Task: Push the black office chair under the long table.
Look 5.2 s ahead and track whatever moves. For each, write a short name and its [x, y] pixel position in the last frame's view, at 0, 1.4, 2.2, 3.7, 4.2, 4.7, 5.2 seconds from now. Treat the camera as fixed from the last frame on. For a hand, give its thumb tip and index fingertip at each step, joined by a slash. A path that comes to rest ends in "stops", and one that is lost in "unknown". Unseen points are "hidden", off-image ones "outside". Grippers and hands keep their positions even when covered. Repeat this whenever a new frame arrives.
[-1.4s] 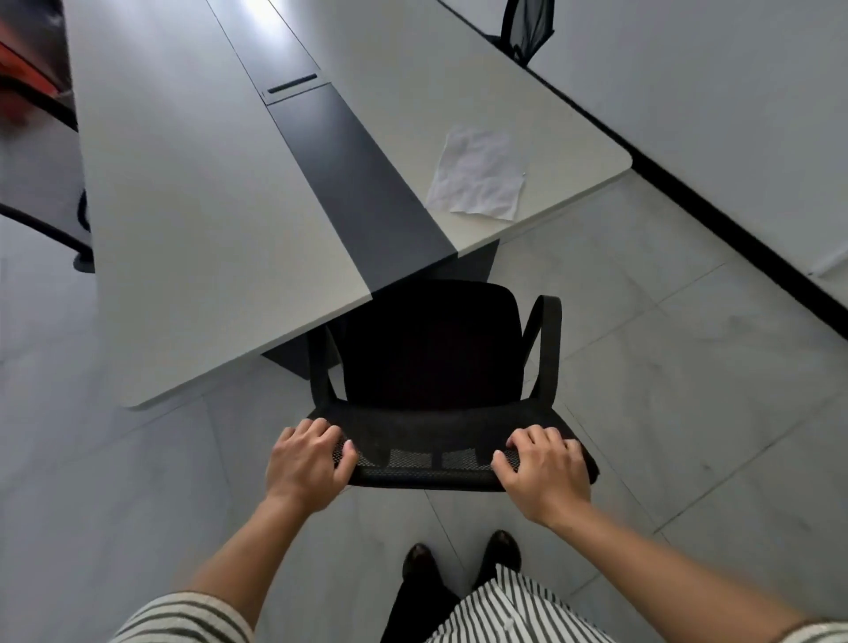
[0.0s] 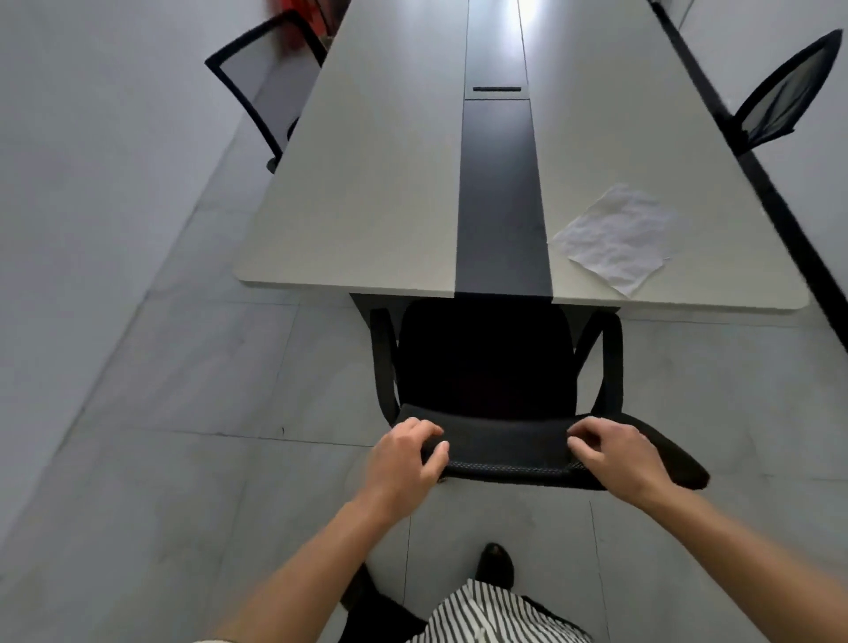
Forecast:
black mesh office chair: [501, 395] hidden hidden hidden [271, 6] [271, 6] hidden
black mesh office chair: [272, 90] [272, 90] [272, 90] [289, 104] [293, 120] [305, 144] [330, 97]
left hand: [447, 442]/[443, 434] outside outside outside/[249, 4] [257, 27]/[259, 40] [266, 40]/[269, 53] outside/[250, 2]
right hand: [569, 437]/[567, 434] [17, 232]/[6, 232] [76, 101]/[74, 98] [235, 44]/[251, 49] [233, 60]/[229, 78] [250, 77]/[247, 95] [255, 36]/[258, 39]

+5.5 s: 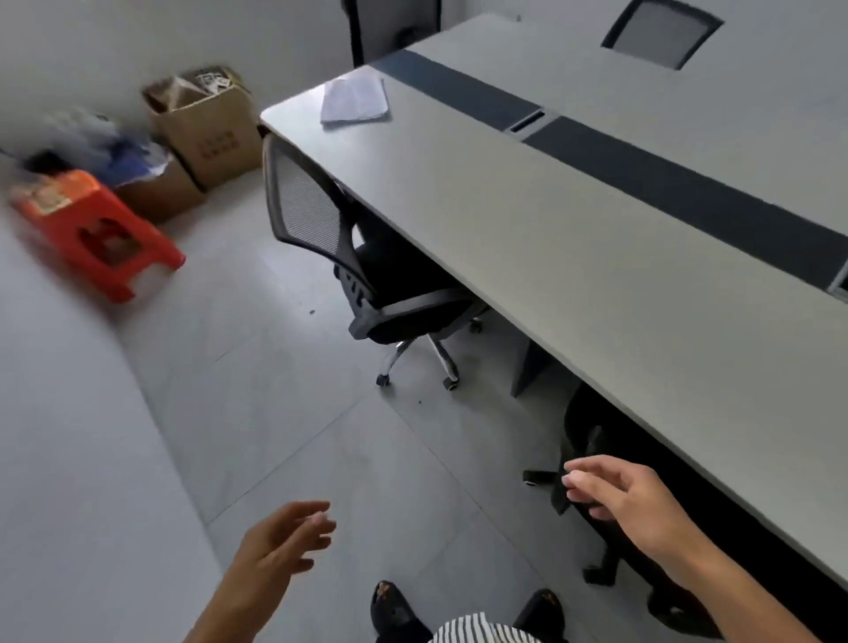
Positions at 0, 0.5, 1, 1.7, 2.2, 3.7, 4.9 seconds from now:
black mesh office chair: [368, 268] [368, 268] [368, 268] [350, 251] [340, 237] [347, 194] [347, 194]
left hand: [341, 533]/[337, 516] [72, 484]/[92, 478] [59, 255]/[76, 255] [202, 134]/[208, 140] [277, 159]/[283, 173] [111, 139]/[120, 143] [75, 23]/[82, 24]
right hand: [572, 477]/[561, 472] [344, 396]/[342, 395] [271, 234]/[269, 235] [290, 208]/[298, 218] [297, 211]/[299, 227] [254, 152]/[251, 153] [178, 8]/[176, 8]

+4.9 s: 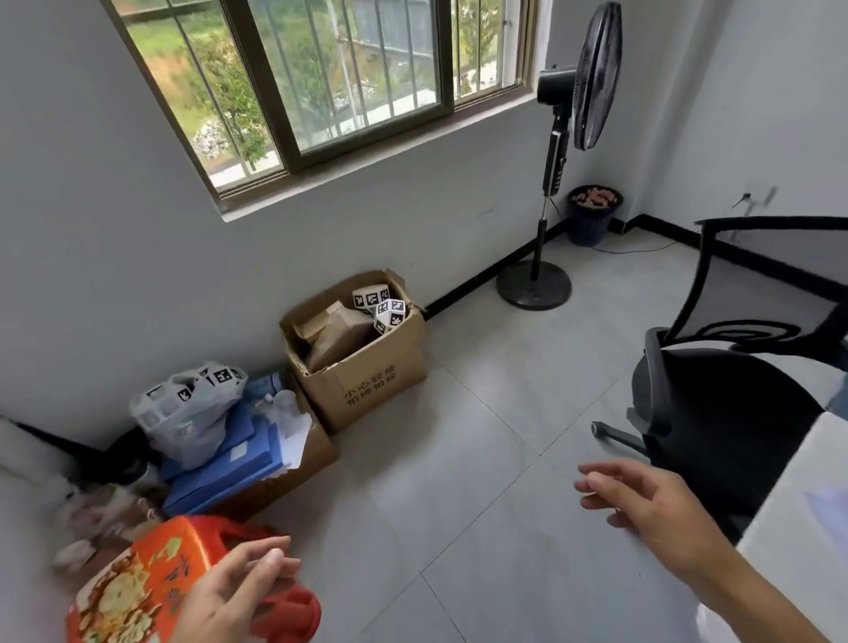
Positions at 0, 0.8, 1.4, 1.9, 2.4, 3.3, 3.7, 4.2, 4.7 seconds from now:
black mesh office chair: [742, 371] [742, 371] [742, 371] [742, 371] [738, 370] [694, 339] [701, 371] [723, 391] [732, 498]
left hand: [280, 550]/[297, 543] [468, 210]/[474, 213] [580, 145]/[585, 149] [685, 116]/[688, 120] [789, 141]/[790, 144] [757, 196]/[744, 206] [748, 216]/[737, 229] [784, 231]/[768, 241] [785, 212]/[783, 218]
right hand: [587, 475]/[576, 470] [620, 296]/[616, 293] [704, 188]/[701, 186] [751, 185]/[758, 187] [775, 216]/[800, 232] [709, 215]/[681, 232] [714, 255]/[685, 259] [741, 277]/[713, 278] [768, 244]/[765, 251]

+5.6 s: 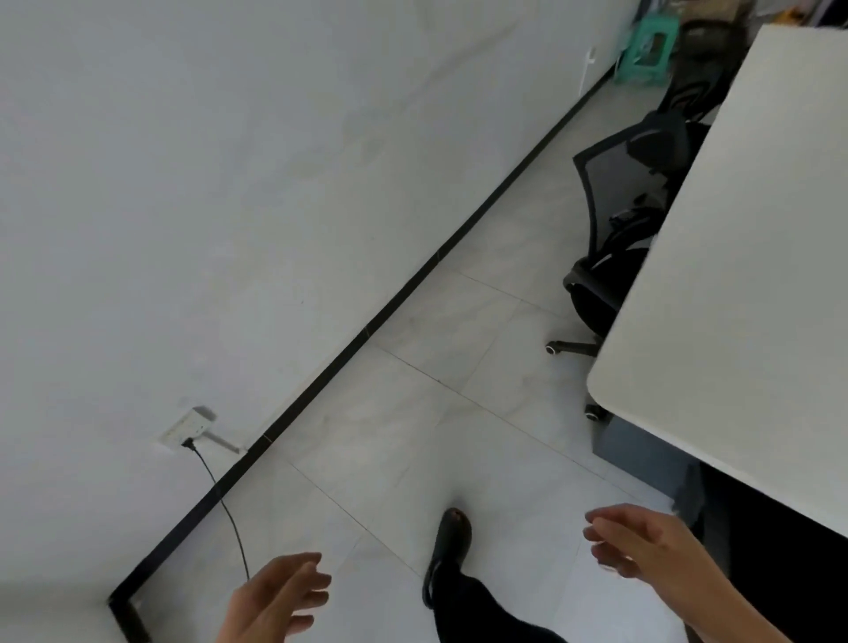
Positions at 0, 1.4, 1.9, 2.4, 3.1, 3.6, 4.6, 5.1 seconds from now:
black mesh office chair: [623, 232] [623, 232] [623, 232] [623, 216] [600, 202] [592, 219] [638, 209] [644, 207]
left hand: [312, 567]/[327, 567] [422, 109]/[428, 113] [503, 56]/[507, 60] [579, 25]/[579, 35] [606, 100]/[610, 107] [600, 126]/[591, 132] [681, 119]/[667, 126] [639, 94]/[638, 95]
right hand: [595, 528]/[586, 528] [528, 172]/[523, 171] [596, 98]/[594, 98] [604, 133]/[627, 137] [576, 141]/[578, 153] [585, 174]/[572, 190] [646, 158]/[630, 172] [635, 123]/[636, 124]

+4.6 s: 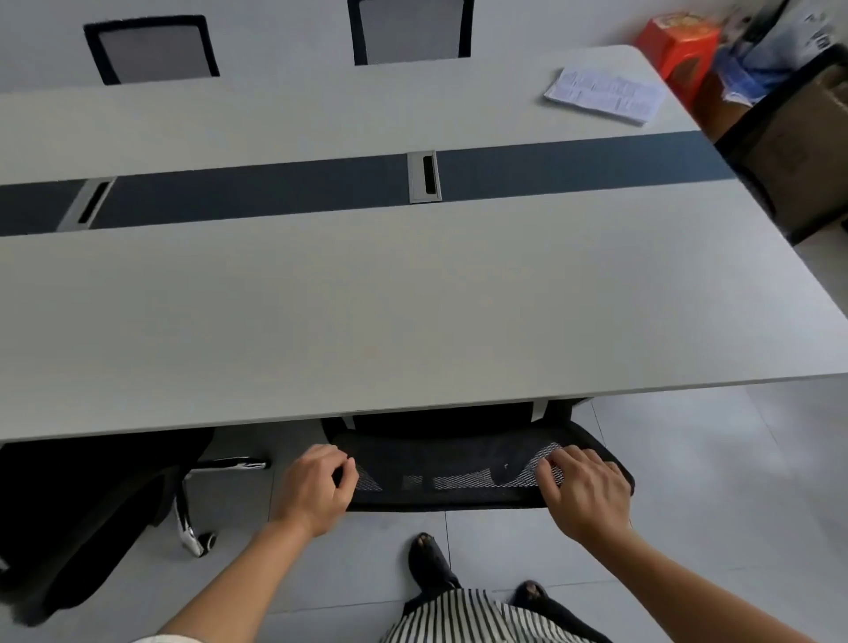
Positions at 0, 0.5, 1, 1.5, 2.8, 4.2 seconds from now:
black mesh office chair: [470, 461] [341, 452] stops
black mesh office chair: [86, 510] [86, 510] [86, 510] [86, 510] [24, 506] [77, 506]
left hand: [347, 459]/[341, 483] [317, 595]/[321, 594] outside outside outside outside
right hand: [544, 463]/[552, 483] [528, 522]/[520, 519] outside outside outside outside

